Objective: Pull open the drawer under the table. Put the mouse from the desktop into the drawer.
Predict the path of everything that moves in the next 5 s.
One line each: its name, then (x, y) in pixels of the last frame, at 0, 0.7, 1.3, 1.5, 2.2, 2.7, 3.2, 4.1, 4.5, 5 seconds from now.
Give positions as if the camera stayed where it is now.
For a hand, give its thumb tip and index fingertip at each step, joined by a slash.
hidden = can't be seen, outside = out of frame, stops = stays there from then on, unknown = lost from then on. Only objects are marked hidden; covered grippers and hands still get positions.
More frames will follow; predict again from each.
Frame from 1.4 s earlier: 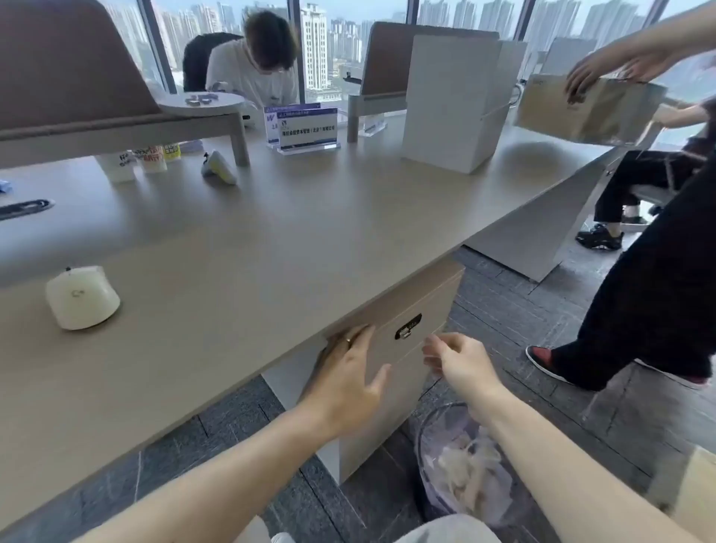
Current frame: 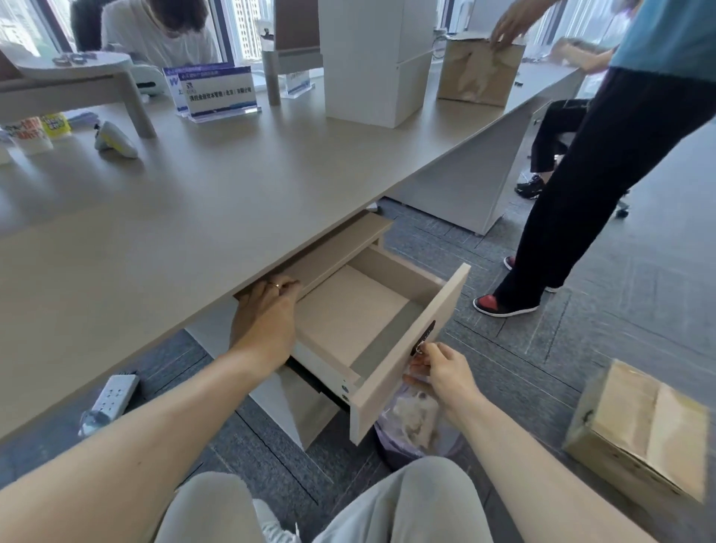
light wooden drawer with black lock: (375, 330) (394, 349) stops
white computer mouse: outside outside outside outside outside outside outside (22, 253) (254, 200) (421, 261)
left hand: (267, 324)/(298, 276) (272, 324)/(298, 284) (270, 323)/(296, 285) (271, 323)/(297, 283) (149, 227)/(162, 201) outside outside outside outside (319, 321)/(319, 272)
right hand: (424, 348)/(412, 354) (474, 379)/(464, 388) (478, 382)/(467, 391) (480, 382)/(470, 399) (402, 229)/(403, 236) outside outside outside (236, 220)/(260, 174) (399, 283)/(442, 251)

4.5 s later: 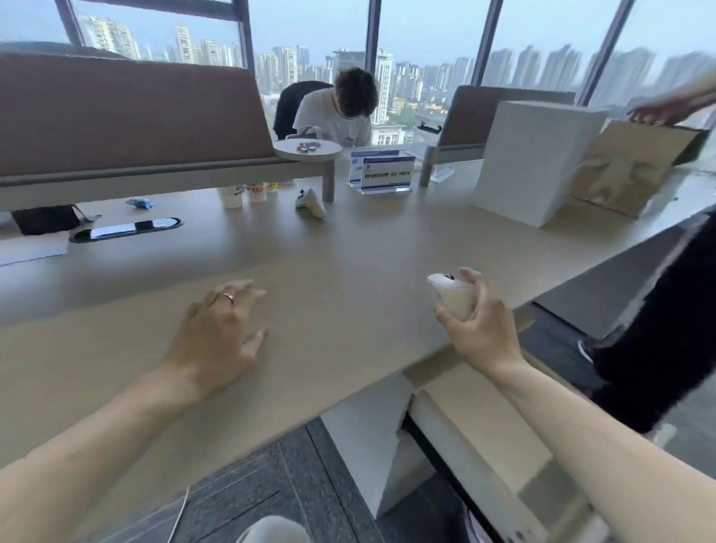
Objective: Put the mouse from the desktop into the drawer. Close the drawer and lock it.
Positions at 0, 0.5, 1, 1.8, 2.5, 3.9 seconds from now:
light wooden drawer with black lock: (509, 448) (509, 448) (509, 448) (509, 448) (509, 448) (484, 403)
white computer mouse: (454, 294) (593, 384) (554, 396) (506, 412) (525, 419) (525, 419)
left hand: (261, 337)/(260, 298) (487, 414)/(489, 366) (486, 410)/(470, 363) (474, 397)/(464, 364) (474, 397)/(465, 363) (461, 375)/(465, 368)
right hand: (437, 307)/(459, 272) (565, 398)/(611, 376) (528, 407)/(549, 401) (503, 430)/(518, 416) (564, 389)/(610, 372) (544, 381)/(542, 375)

